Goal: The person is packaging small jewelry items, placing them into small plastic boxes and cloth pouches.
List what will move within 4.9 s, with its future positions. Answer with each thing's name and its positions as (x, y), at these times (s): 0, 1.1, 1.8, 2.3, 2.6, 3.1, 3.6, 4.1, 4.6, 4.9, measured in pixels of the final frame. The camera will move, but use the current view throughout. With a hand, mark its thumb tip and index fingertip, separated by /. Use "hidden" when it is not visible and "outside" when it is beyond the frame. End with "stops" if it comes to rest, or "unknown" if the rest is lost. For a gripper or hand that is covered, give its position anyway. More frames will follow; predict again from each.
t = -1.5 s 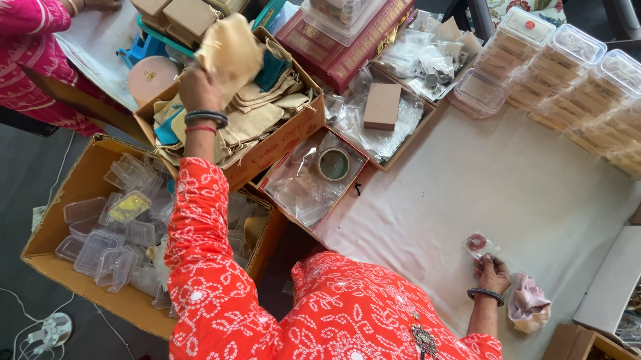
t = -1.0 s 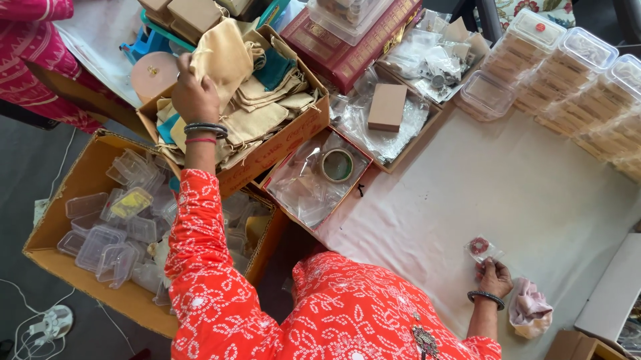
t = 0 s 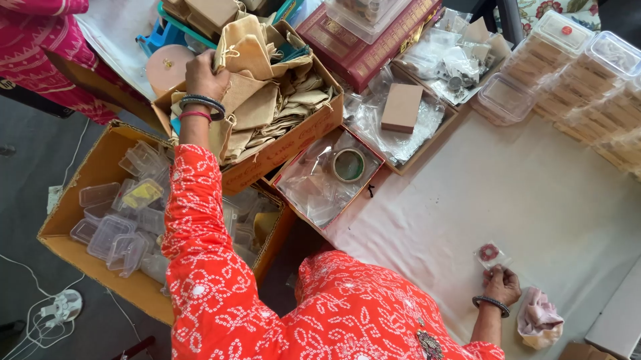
small clear bag with red jewelry: (490, 255) (503, 264) stops
bunch of beige cloth pouches: (243, 55) (257, 96) (233, 91) (240, 82) (237, 76) (233, 77) (243, 85) (228, 93) (243, 105) (231, 99)
shiny gold and silver patterned pouch: hidden hidden hidden (261, 111) (259, 114) (254, 107) (259, 112) (259, 109) (266, 82) (257, 76)
left hand: (225, 66)/(222, 58) (254, 116)/(259, 93) (231, 113)/(223, 89) (244, 116)/(223, 93) (241, 111)/(218, 87) (241, 116)/(230, 80) (240, 125)/(248, 112) (231, 137)/(238, 110) (293, 145)/(263, 108) (246, 135)/(246, 113)
right hand: (498, 265)/(499, 265) (305, 155)/(297, 135) (279, 123)/(276, 118) (294, 102)/(285, 90) (309, 117)/(303, 111) (288, 97)/(286, 93) (271, 155)/(262, 144) (284, 135)/(277, 128) (303, 109)/(299, 101) (324, 93)/(320, 88)

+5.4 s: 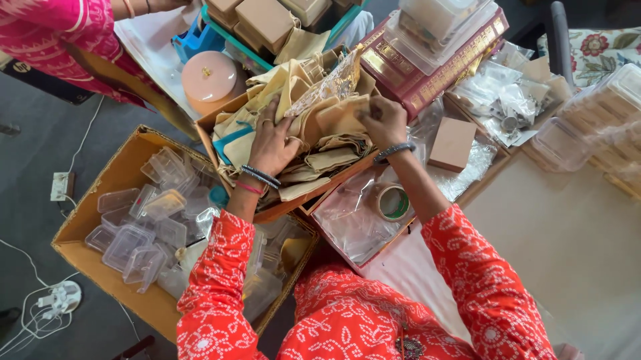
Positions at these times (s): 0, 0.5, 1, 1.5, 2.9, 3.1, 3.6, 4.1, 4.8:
small clear bag with red jewelry: hidden hidden (544, 319) (544, 319) (544, 319) (539, 318) (504, 300) (512, 304) (514, 303)
small beige drawstring pouch: (346, 117) (497, 222) (503, 281) (488, 288) (490, 298) (488, 293) (481, 283) (481, 283) (498, 286)
bunch of beige cloth pouches: (285, 98) (322, 109) stops
shiny gold and silver patterned pouch: (329, 86) (392, 130) stops
left hand: (296, 139)/(296, 108) (313, 170)/(316, 155) (502, 305)/(496, 294) (495, 299)/(488, 297) (488, 312)/(503, 291) (483, 308)/(493, 282) (479, 301)/(485, 270) (479, 300)/(485, 270) (495, 302)/(503, 272)
right hand: (357, 115)/(369, 97) (519, 234)/(520, 222) (503, 300)/(503, 292) (493, 304)/(489, 293) (495, 325)/(494, 305) (516, 326)/(522, 308) (498, 308)/(517, 316) (520, 310)/(523, 311) (505, 303)/(514, 307)

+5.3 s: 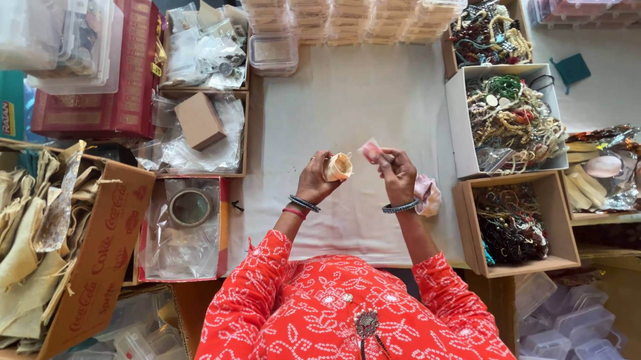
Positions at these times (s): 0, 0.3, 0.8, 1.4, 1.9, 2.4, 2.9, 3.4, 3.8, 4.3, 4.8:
small clear bag with red jewelry: (373, 152) (363, 163) (353, 175) hidden hidden hidden hidden hidden hidden hidden hidden
small beige drawstring pouch: (339, 167) (342, 167) (343, 176) (354, 180) (344, 176) (335, 176) (338, 178) (340, 182) (341, 198) (339, 184) (339, 185)
left hand: (346, 178)/(331, 155) (351, 178)/(336, 155) (351, 185)/(343, 161) (355, 195)/(355, 152) (348, 176)/(335, 181) (344, 181)/(341, 184) (346, 186)/(342, 188) (325, 170)/(322, 166) (342, 192)/(341, 181) (331, 178)/(331, 169) (314, 169)/(326, 173)
right hand: (381, 158)/(383, 151) (369, 164)/(369, 155) (354, 174)/(358, 170) (349, 179)/(352, 174) (354, 175)/(357, 174) (348, 183)/(346, 177) (349, 186)/(349, 186) (351, 182)/(350, 180) (350, 189)/(348, 184) (356, 192)/(354, 179) (359, 188)/(357, 185)

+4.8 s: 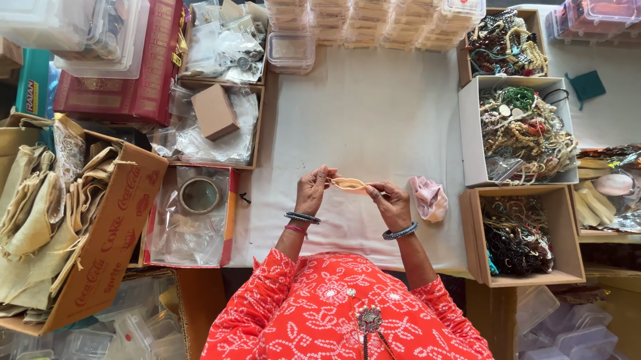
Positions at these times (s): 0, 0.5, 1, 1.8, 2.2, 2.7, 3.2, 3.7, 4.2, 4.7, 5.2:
small beige drawstring pouch: (349, 185) (351, 182) (353, 193) (361, 157) (361, 162) (361, 162) (361, 162) (361, 162) (389, 153) (432, 165) (432, 165)
pink wiping cloth: (430, 198) (430, 198) (430, 198) (430, 198) (430, 198) (430, 198) (430, 198) (408, 191) (384, 164) (387, 168) (371, 172)
clear plastic box with red sticker: hidden hidden hidden hidden (132, 338) (134, 337) (229, 270) (334, 196) (347, 189) (357, 178) (353, 179)
left hand: (325, 167)/(336, 172) (306, 162)/(311, 183) (329, 172)/(341, 182) (230, 221)/(239, 222) outside (156, 325)/(120, 343) unknown
right hand: (368, 188)/(366, 186) (385, 187)/(386, 186) (370, 202)/(372, 183) (364, 172)/(367, 165) (356, 191)/(362, 174) (361, 192)/(364, 177) (371, 187)/(381, 171) (409, 197)/(407, 186) (385, 175)/(387, 158) (382, 173)/(390, 163) (368, 180)/(369, 170)

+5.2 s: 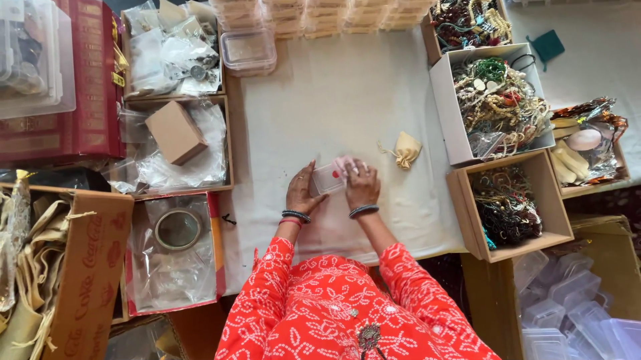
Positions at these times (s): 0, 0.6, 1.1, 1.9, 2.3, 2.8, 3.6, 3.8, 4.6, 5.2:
pink wiping cloth: (347, 166) (345, 165) (370, 170) (341, 184) (350, 167) (351, 171) (324, 199) (341, 192) (358, 175) (401, 173)
clear plastic box with red sticker: (330, 177) (329, 177) (335, 173) (339, 172) (335, 174) (338, 176) (326, 164) (333, 167) (336, 172) (331, 174)
left hand: (326, 196)/(312, 159) (327, 197)/(313, 160) (336, 186)/(322, 169) (330, 180)/(327, 173) (325, 180)/(327, 174) (328, 182)/(325, 173) (311, 175)/(323, 175) (323, 179)/(325, 174) (332, 181)/(320, 166) (331, 187)/(316, 168)
right hand: (345, 176)/(344, 164) (341, 176)/(340, 164) (373, 173)/(375, 161) (344, 190)/(342, 177) (358, 168)/(358, 161) (356, 169)/(350, 167) (330, 199)/(331, 183) (345, 194)/(342, 181) (365, 173)/(365, 166) (337, 184)/(335, 169)

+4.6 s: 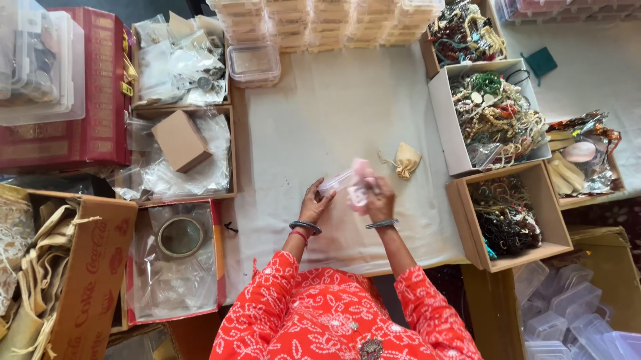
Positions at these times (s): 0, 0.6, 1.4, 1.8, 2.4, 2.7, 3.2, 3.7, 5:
pink wiping cloth: (361, 186) (403, 185) (403, 185) (403, 185) (389, 188) (346, 184) (344, 180) (333, 180) (333, 188)
clear plastic box with red sticker: (339, 182) (334, 184) (335, 190) (333, 190) (333, 185) (340, 175) (333, 170) (329, 173) (328, 171)
left hand: (334, 191)/(322, 177) (333, 197)/(319, 178) (332, 207)/(321, 175) (332, 187)/(333, 187) (317, 176)/(323, 173) (328, 178)/(336, 171) (328, 174)/(338, 164) (321, 177)/(332, 168) (315, 169)/(330, 166)
right hand: (367, 184)/(368, 177) (339, 195)/(337, 179) (337, 178)/(339, 176) (348, 181)/(350, 179) (390, 193)/(392, 184) (346, 185)/(351, 172) (335, 185)/(335, 168) (333, 185)/(337, 174) (326, 206)/(323, 191)

